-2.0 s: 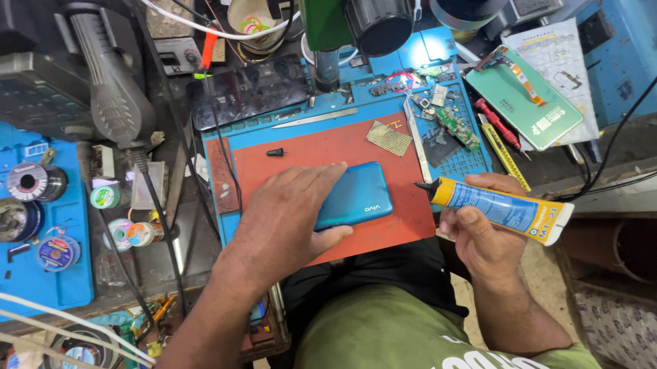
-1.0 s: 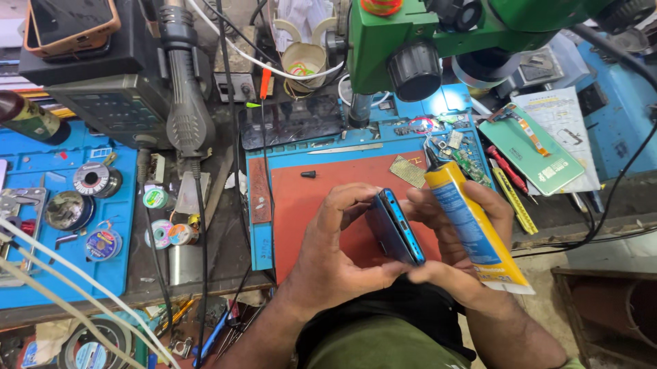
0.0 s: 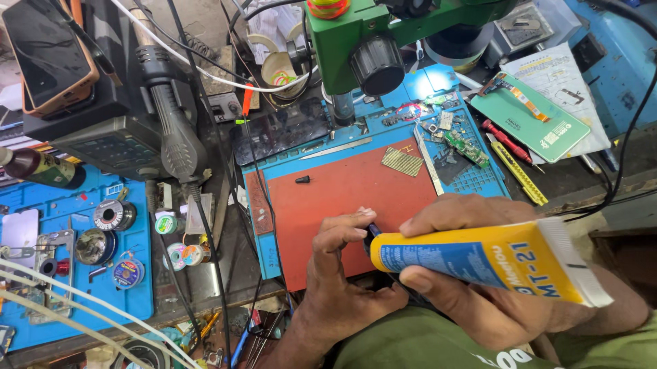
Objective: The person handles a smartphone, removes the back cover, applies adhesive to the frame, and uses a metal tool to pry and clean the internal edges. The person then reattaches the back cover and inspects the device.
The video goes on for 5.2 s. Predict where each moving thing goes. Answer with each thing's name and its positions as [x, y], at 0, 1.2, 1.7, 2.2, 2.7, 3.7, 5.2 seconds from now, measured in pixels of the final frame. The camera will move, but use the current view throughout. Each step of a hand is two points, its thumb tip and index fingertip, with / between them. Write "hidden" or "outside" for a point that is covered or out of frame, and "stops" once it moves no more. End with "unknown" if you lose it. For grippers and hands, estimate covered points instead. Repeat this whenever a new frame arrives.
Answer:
blue Vivo smartphone body: [372, 238] [384, 255] [385, 252] [376, 244] [375, 236] [396, 264] [318, 267]
yellow and blue adhesive tube: [483, 260] [532, 276] [549, 336] [520, 308] [544, 295] [495, 224] [539, 160]
left hand: [399, 280]/[360, 234] [398, 279]/[357, 235] [396, 268]/[345, 229] [400, 267]/[341, 221] [406, 260]/[350, 202] [386, 255]/[392, 247] [287, 271]/[264, 224]
right hand: [418, 278]/[412, 233] [465, 290]/[465, 251] [488, 325]/[499, 283] [474, 302]/[487, 269] [507, 284]/[520, 251] [429, 250]/[488, 190] [545, 201]/[551, 149]

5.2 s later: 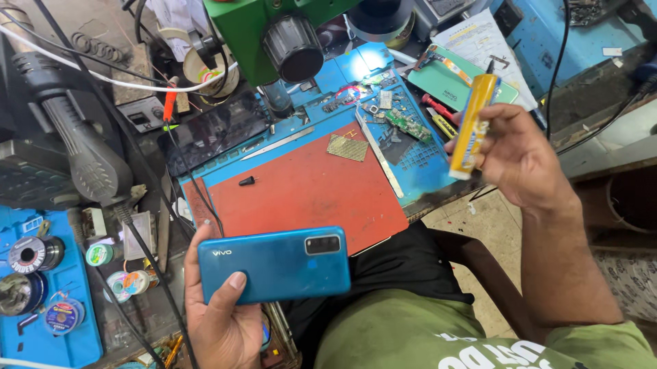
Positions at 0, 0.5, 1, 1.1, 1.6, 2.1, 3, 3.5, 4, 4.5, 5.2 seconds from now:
blue Vivo smartphone body: [274, 266] [309, 246] [344, 255] [356, 261] [361, 277] [408, 296] [349, 265] [340, 267] [329, 268] [366, 321] [369, 339]
yellow and blue adhesive tube: [473, 125] [451, 124] stops
phone screen panel, black Crown-logo front and green back: hidden hidden hidden hidden hidden [388, 303] hidden hidden hidden hidden [376, 324]
left hand: [238, 277]/[208, 232] [275, 266]/[241, 254] [321, 272]/[313, 253] [335, 281]/[329, 261] [340, 277]/[343, 253] [366, 338]/[385, 289] [374, 328]/[324, 213] [374, 328]/[329, 222] [359, 327]/[324, 227] [386, 341]/[365, 264] [383, 346]/[367, 279]
right hand: [483, 164]/[481, 112] [425, 147]/[435, 119] [381, 233]/[376, 216] [380, 242]/[372, 223] [381, 258]/[371, 240] [396, 266]/[380, 259] [361, 324]/[330, 243] [342, 346]/[308, 249] [342, 359]/[314, 263] [391, 288]/[404, 272] [387, 291]/[381, 284]

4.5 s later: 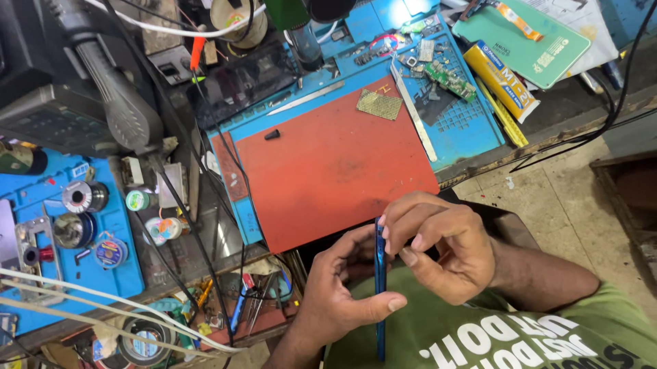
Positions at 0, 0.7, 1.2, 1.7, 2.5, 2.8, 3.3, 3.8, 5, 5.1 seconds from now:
blue Vivo smartphone body: [380, 282] [382, 299] [360, 255] [361, 242] [326, 214] [322, 214] [307, 187] [328, 186] [326, 162] [326, 162]
phone screen panel, black Crown-logo front and green back: hidden [391, 286] [384, 239] [386, 234] [350, 210] [344, 215] [357, 165] [344, 151] [216, 232] [218, 233]
left hand: [398, 303]/[384, 227] [395, 308]/[385, 242] [388, 299]/[342, 213] [392, 289]/[347, 193] [360, 269]/[316, 174] [353, 270]/[314, 172] [327, 226]/[291, 148] [336, 212]/[273, 146] [277, 204]/[251, 173] [281, 203]/[252, 173]
right hand: [409, 251]/[424, 236] [404, 255]/[399, 247] [418, 293]/[361, 202] [388, 296]/[372, 200] [364, 282]/[345, 200] [372, 281]/[340, 193] [384, 213]/[351, 130] [383, 171]/[306, 123] [315, 213]/[306, 193] [312, 213]/[303, 190]

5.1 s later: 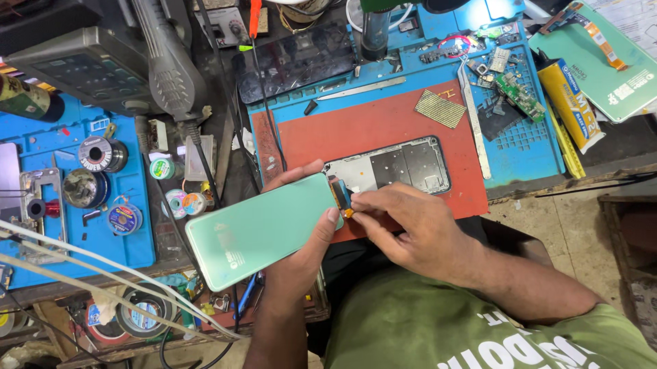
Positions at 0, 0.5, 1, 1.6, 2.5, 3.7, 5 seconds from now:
phone screen panel, black Crown-logo front and green back: [264, 231] [269, 231] [267, 228] [260, 228] [421, 199] [399, 172] [373, 153]
left hand: [333, 208]/[307, 170] [340, 204]/[309, 168] [339, 202]/[311, 167] [322, 202]/[304, 165] [398, 209]/[387, 147] [337, 183]/[324, 151] [378, 195]/[336, 133]
right hand: [362, 223]/[359, 198] [360, 214]/[357, 166] [358, 205]/[356, 161] [529, 108]/[532, 98] [507, 228]/[551, 141] [417, 217]/[394, 171] [421, 142]/[391, 94]

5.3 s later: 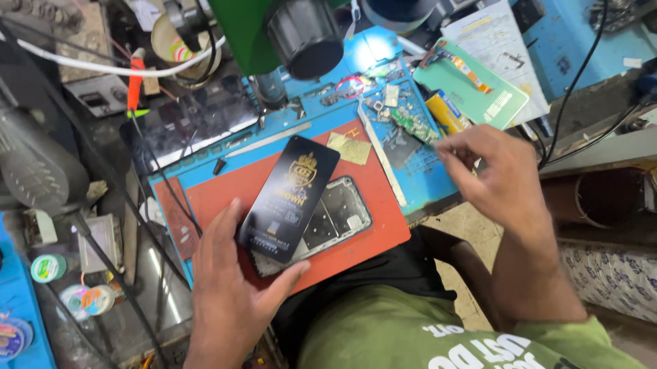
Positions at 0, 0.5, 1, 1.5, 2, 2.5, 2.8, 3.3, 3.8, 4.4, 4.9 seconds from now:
thin metal pry tool: [269, 140] [269, 140] [285, 131] [418, 166] [403, 210] [379, 199] [373, 203] [389, 182] [400, 170] [389, 194] [394, 170]
left hand: [303, 265]/[235, 201] [313, 273]/[222, 203] [298, 272]/[197, 217] [338, 271]/[309, 224] [352, 247]/[345, 206] [350, 246]/[343, 205] [351, 245]/[344, 207] [347, 241]/[344, 204] stops
right hand: [441, 154]/[439, 142] [313, 136]/[306, 127] [325, 140]/[330, 114] [446, 170]/[444, 157] [375, 194]/[379, 193] [358, 187]/[360, 181] [354, 186]/[359, 183] [365, 180]/[371, 176] [375, 174]/[383, 168] [362, 184]/[372, 182] [366, 173]/[374, 169]

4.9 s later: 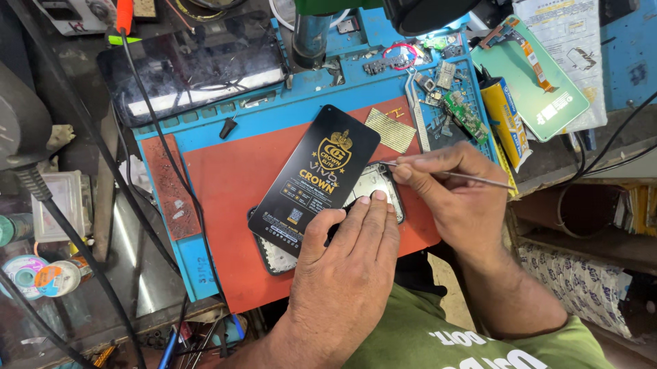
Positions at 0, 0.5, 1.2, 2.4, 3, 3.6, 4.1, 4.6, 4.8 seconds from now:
thin metal pry tool: [450, 174] [440, 167] [463, 175] [404, 163] [393, 174] [413, 175] [465, 183] [421, 239] [419, 238]
left hand: [381, 246]/[381, 205] [381, 248]/[381, 209] [380, 252]/[387, 211] [376, 251]/[383, 227] stops
right hand: [406, 170]/[417, 167] [399, 169]/[407, 163] [414, 168]/[428, 167] [413, 167]/[413, 154] [390, 180]/[378, 160] [419, 164]/[412, 155] [497, 176]/[478, 177] [396, 218]/[408, 218] [392, 218]/[404, 217]

